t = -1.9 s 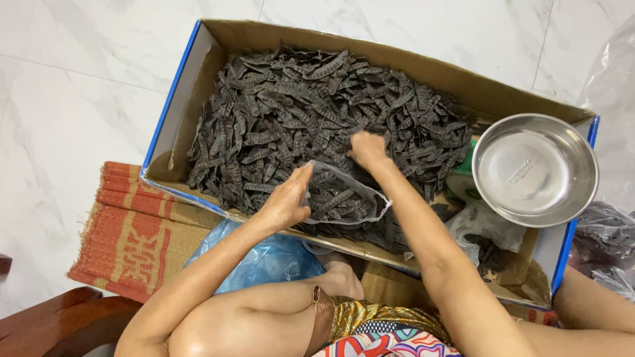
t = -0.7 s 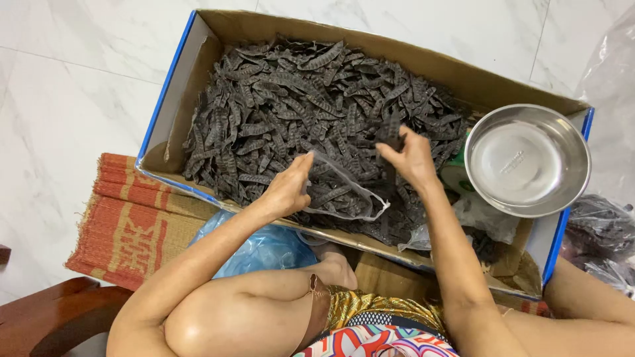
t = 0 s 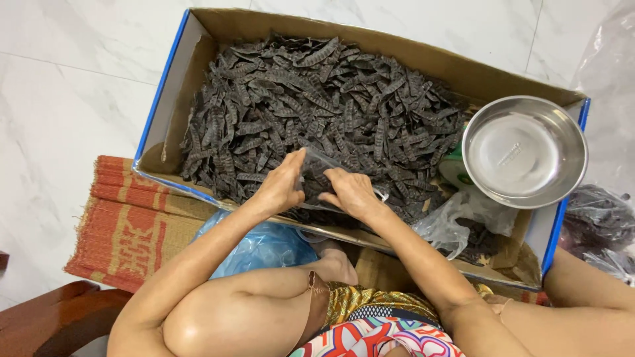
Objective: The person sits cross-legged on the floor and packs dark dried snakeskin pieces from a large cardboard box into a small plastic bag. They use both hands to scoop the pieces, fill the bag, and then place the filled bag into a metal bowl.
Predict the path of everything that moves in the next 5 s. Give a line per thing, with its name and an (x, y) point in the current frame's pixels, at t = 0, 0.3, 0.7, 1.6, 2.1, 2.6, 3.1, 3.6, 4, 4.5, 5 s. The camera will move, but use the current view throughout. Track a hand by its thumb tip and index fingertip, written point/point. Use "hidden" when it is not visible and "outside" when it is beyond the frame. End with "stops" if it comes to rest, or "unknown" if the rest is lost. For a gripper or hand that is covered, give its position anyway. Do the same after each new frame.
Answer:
small clear plastic bag: (327, 180) (329, 181) (307, 165) (309, 150) (312, 146) (311, 144) (307, 149) (315, 149) stops
handful of dark dried pieces: hidden hidden hidden (365, 160) (410, 141) (291, 143) (301, 152) hidden hidden hidden hidden
left hand: (300, 197)/(301, 149) (295, 191)/(290, 142) (284, 177)/(263, 131) (285, 174)/(283, 135) (286, 168)/(278, 127) (282, 168)/(268, 125) (280, 168)/(266, 124) (283, 168)/(273, 125) (279, 162)/(269, 122) stops
right hand: (319, 196)/(325, 173) (362, 147)/(370, 135) (373, 162)/(383, 144) (365, 176)/(376, 168) (394, 150)/(400, 139) (298, 158)/(296, 139) (315, 142)/(316, 124) (307, 153)/(306, 134) (365, 141)/(362, 135) (390, 146)/(400, 138) (379, 176)/(387, 151)

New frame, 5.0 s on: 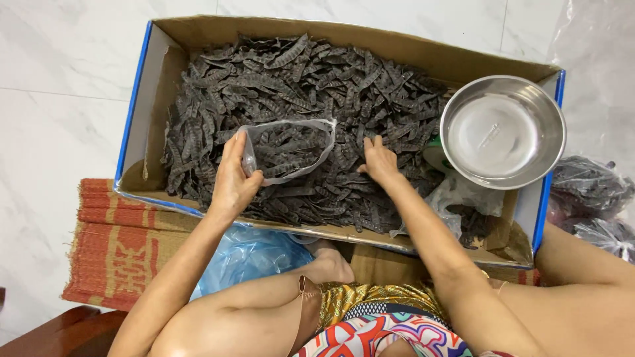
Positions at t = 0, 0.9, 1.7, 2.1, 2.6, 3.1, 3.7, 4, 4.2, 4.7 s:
small clear plastic bag: (288, 151) (284, 152) (291, 148) (276, 153) (280, 153) (282, 151) (284, 151) (278, 153) (274, 152) (281, 155)
handful of dark dried pieces: hidden (350, 144) (393, 131) (278, 146) (287, 151) hidden hidden hidden hidden hidden
long dark dried piece: hidden hidden hidden hidden hidden hidden (327, 127) (288, 144) hidden hidden
left hand: (256, 170)/(241, 129) (252, 172)/(236, 131) (258, 169)/(242, 128) (255, 173)/(237, 130) (253, 172)/(235, 132) (246, 170)/(242, 133) (247, 170)/(233, 130) (249, 168)/(231, 127) (245, 169)/(227, 128) (239, 172)/(229, 140)
right hand: (362, 169)/(367, 144) (346, 162)/(358, 140) (364, 150)/(368, 138) (271, 154)/(269, 142) (302, 139)/(301, 134) (338, 129)/(337, 121) (347, 112)/(347, 108) (303, 135)/(301, 130) (297, 143)/(299, 125) (321, 107)/(331, 83)

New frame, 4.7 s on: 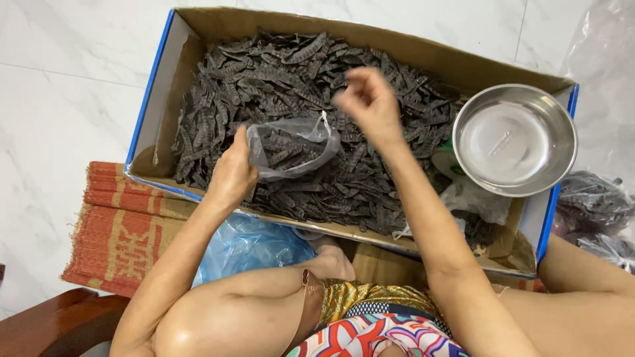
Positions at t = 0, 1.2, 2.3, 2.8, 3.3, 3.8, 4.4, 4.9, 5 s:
small clear plastic bag: (292, 148) (290, 131) (294, 134) (293, 134) (294, 134) (299, 137) (288, 144) (285, 145) (291, 141)
handful of dark dried pieces: hidden hidden hidden (385, 131) (359, 149) (394, 145) (295, 108) (291, 137) (301, 135)
left hand: (249, 162)/(242, 130) (237, 127)/(242, 128) (247, 129)/(247, 129) (245, 130)/(246, 130) (246, 132)/(246, 132) (254, 133)/(254, 134) (251, 136)/(252, 138) stops
right hand: (335, 102)/(347, 79) (370, 175)/(370, 162) (378, 138)/(391, 134) (389, 149)/(394, 140) (366, 167)/(373, 154) (401, 146)/(413, 147) (314, 131)/(321, 118) (307, 148)/(315, 130) (319, 151)/(328, 139)

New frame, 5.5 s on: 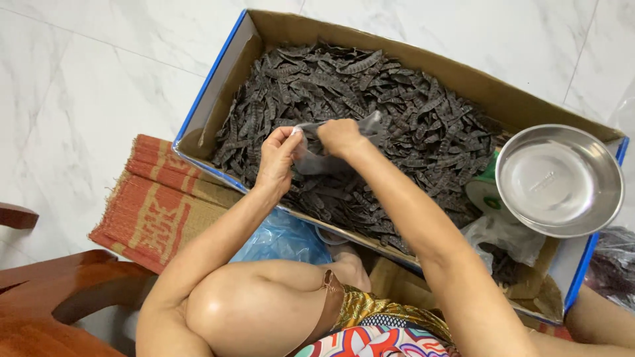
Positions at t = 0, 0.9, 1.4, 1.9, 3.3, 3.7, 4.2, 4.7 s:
small clear plastic bag: (327, 149) (334, 145) (336, 131) (340, 130) (341, 133) (335, 139) (336, 142) (338, 126)
handful of dark dried pieces: hidden hidden hidden hidden (426, 163) (368, 120) (333, 137) hidden
right hand: (328, 148)/(329, 139) (377, 140)/(375, 132) (399, 122)/(404, 109) (382, 192)/(379, 183) (410, 173)/(417, 166) (358, 134)/(364, 125) (347, 133)/(342, 127) (412, 134)/(411, 127)

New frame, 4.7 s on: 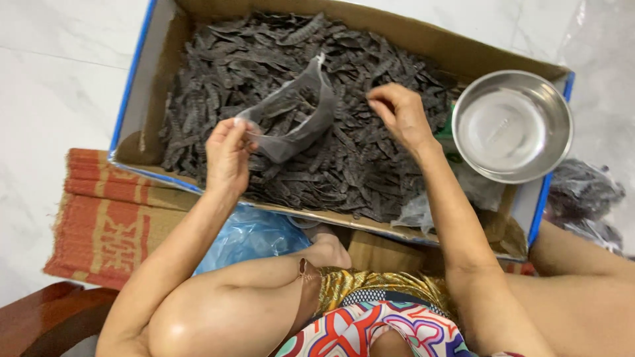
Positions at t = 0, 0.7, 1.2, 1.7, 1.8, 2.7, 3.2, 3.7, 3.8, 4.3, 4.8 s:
right hand: (369, 112)/(367, 105) (351, 142)/(351, 132) (388, 165)/(387, 155) (375, 163)/(376, 148) (375, 161)/(373, 154) (385, 139)/(386, 137) (380, 146)/(371, 136) (351, 157)/(356, 140) (348, 162)/(355, 142) (390, 151)/(395, 142) (382, 155)/(386, 141)

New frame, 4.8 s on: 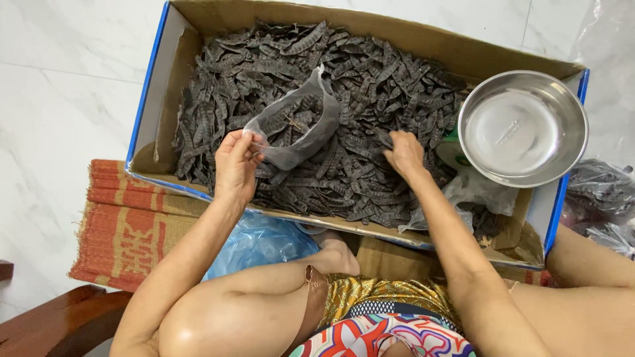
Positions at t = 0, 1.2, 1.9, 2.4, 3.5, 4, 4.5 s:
small clear plastic bag: (296, 122) (292, 139) (296, 129) (300, 124) (297, 125) (297, 131) (295, 141)
handful of dark dried pieces: (385, 141) (290, 140) (298, 129) hidden hidden hidden hidden
handful of dark dried pieces: hidden hidden hidden hidden (382, 146) (379, 138) (286, 143)
right hand: (386, 154)/(390, 140) (304, 138)/(291, 127) (336, 124)/(336, 114) (364, 170)/(363, 157) (382, 169)/(379, 155) (371, 146)/(371, 128) (286, 140)/(278, 129)

